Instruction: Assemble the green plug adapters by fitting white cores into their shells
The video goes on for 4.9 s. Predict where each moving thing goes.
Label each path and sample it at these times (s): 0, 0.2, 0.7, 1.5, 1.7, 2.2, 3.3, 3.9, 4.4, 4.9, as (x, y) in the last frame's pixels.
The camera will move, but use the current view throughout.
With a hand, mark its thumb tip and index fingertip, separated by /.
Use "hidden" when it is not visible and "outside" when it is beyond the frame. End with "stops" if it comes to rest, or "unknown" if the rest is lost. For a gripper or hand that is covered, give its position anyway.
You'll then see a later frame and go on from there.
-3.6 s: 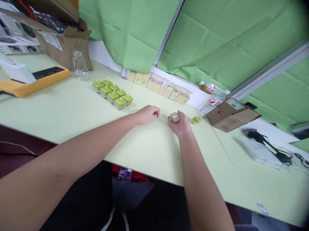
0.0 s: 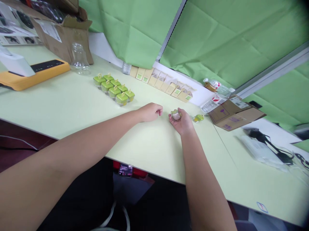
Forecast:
green plastic shell: (175, 112) (175, 113) (175, 113) (174, 110) (168, 109) (166, 110) (166, 106) (172, 107) (166, 112) (167, 112)
white core: (176, 116) (176, 116) (176, 116) (173, 113) (166, 112) (164, 113) hidden (170, 111) (166, 116) (166, 116)
small clear plastic cup: (176, 116) (176, 116) (176, 116) (172, 113) (166, 112) (164, 114) (164, 110) (154, 104) (152, 102) (152, 102)
left hand: (155, 115)/(160, 117) (155, 115)/(160, 117) (154, 115)/(160, 117) (162, 115)/(166, 106) (165, 116)/(169, 104) (165, 118)/(168, 109) (168, 110)/(164, 104) (155, 108)/(156, 99) (161, 116)/(173, 112) (162, 115)/(175, 113)
right hand: (178, 109)/(177, 110) (178, 109)/(177, 110) (177, 109)/(178, 110) (177, 107)/(175, 106) (171, 107)/(169, 105) (169, 107)/(166, 106) (170, 104)/(168, 104) (170, 108)/(175, 105) (164, 110)/(163, 111) (163, 113)/(162, 109)

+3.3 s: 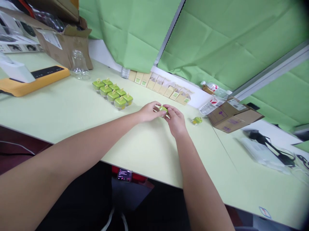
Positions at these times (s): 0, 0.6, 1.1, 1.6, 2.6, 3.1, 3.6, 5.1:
green plastic shell: (163, 109) (169, 110) (164, 115) (164, 115) (161, 115) (162, 114) (156, 110) (156, 106)
white core: hidden (167, 114) (163, 119) (164, 119) (165, 120) (164, 120) (166, 119) (164, 113)
small clear plastic cup: (162, 114) (152, 108) (149, 105) (149, 105) (149, 105) (149, 105) hidden hidden
left hand: (166, 113)/(162, 107) (153, 111)/(154, 102) (159, 119)/(171, 115) (160, 119)/(172, 116) (162, 121)/(170, 117) (159, 114)/(165, 116) (155, 109)/(161, 107) (155, 105)/(157, 107)
right hand: (167, 107)/(165, 107) (167, 111)/(172, 108) (162, 114)/(161, 114) (160, 116)/(160, 112) (163, 120)/(160, 119) (165, 119)/(163, 121) (168, 117)/(162, 115) (166, 111)/(160, 108)

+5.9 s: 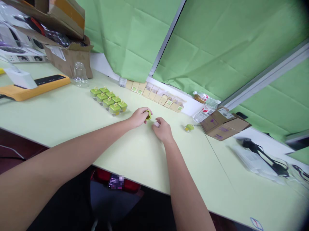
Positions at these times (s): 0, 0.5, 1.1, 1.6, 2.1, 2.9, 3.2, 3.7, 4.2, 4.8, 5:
green plastic shell: (148, 117) (150, 112) (156, 113) (159, 114) (159, 114) (147, 108) (145, 107) (145, 122) (147, 125) (146, 123) (145, 123)
left hand: (148, 114)/(152, 115) (150, 112)/(152, 111) (158, 115)/(160, 116) (161, 115)/(160, 112) (160, 114)/(159, 112) (146, 102)/(149, 106) (146, 98)/(146, 107) (151, 117)/(149, 122) (150, 121)/(149, 121) (147, 130)/(149, 124) (147, 129)/(148, 124)
right hand: (154, 125)/(154, 120) (153, 117)/(152, 119) (157, 115)/(156, 115) (158, 116)/(158, 118) (158, 114)/(157, 118) (169, 115)/(167, 115) (165, 116)/(166, 115) (155, 124)/(154, 122) (153, 127)/(150, 125) stops

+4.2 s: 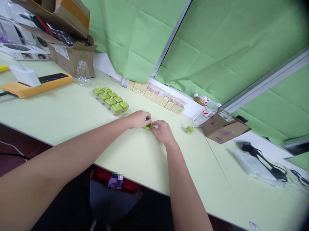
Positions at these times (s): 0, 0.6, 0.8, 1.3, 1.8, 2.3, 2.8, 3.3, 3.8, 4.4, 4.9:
green plastic shell: (148, 126) (147, 124) (146, 123) (147, 123) (151, 121) (152, 123) (151, 123) (151, 122) (151, 123) (156, 119) (157, 118)
left hand: (151, 122)/(150, 122) (148, 130)/(150, 125) (148, 130)/(149, 124) (148, 129)/(150, 124) (154, 127)/(155, 124) (153, 128)/(156, 126) (152, 128)/(154, 126) (152, 127)/(155, 123) (151, 127)/(155, 125) (155, 123)/(161, 118) (157, 124)/(162, 118)
right hand: (154, 128)/(151, 125) (154, 129)/(151, 125) (154, 130)/(151, 127) (159, 120)/(157, 120) (156, 122)/(153, 121) (155, 126)/(151, 126) (155, 126)/(152, 125) (154, 123)/(151, 123) (154, 125)/(150, 125) (155, 119)/(155, 119) (156, 119)/(157, 119)

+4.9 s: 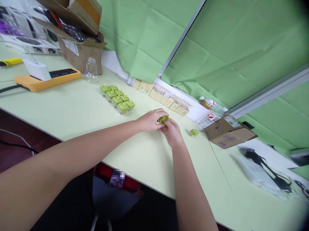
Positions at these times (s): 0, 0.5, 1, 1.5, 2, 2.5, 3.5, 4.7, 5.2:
left hand: (163, 125)/(169, 119) (159, 119)/(164, 120) (158, 119)/(159, 121) (158, 120)/(160, 122) (158, 121)/(160, 122) (156, 121)/(158, 122) (165, 119)/(162, 119) (167, 113)/(166, 116) (167, 114)/(166, 115)
right hand: (163, 120)/(163, 120) (165, 119)/(166, 118) (164, 118)/(166, 118) (164, 119)/(165, 118) (163, 119)/(165, 118) (163, 119)/(164, 118) (166, 117)/(165, 116) stops

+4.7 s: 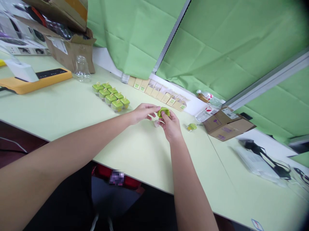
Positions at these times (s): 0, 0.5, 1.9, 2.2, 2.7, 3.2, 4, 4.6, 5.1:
green plastic shell: (164, 112) (164, 113) (163, 115) (163, 116) (163, 119) (164, 117) (158, 112) stops
white core: (157, 124) (157, 124) (157, 124) (157, 124) (157, 124) (161, 122) (167, 119) (163, 117) (163, 116)
left hand: (162, 108)/(161, 111) (162, 110)/(161, 111) (162, 113)/(162, 114) (162, 113)/(161, 115) (163, 113)/(161, 117) (164, 116)/(165, 118) (157, 109)/(156, 111) stops
right hand: (162, 112)/(162, 109) (161, 112)/(161, 110) (161, 113)/(161, 112) (160, 114)/(161, 113) (161, 118)/(161, 117) (163, 116)/(164, 114) (164, 119)/(170, 116) (161, 118)/(166, 114) (161, 117)/(165, 114)

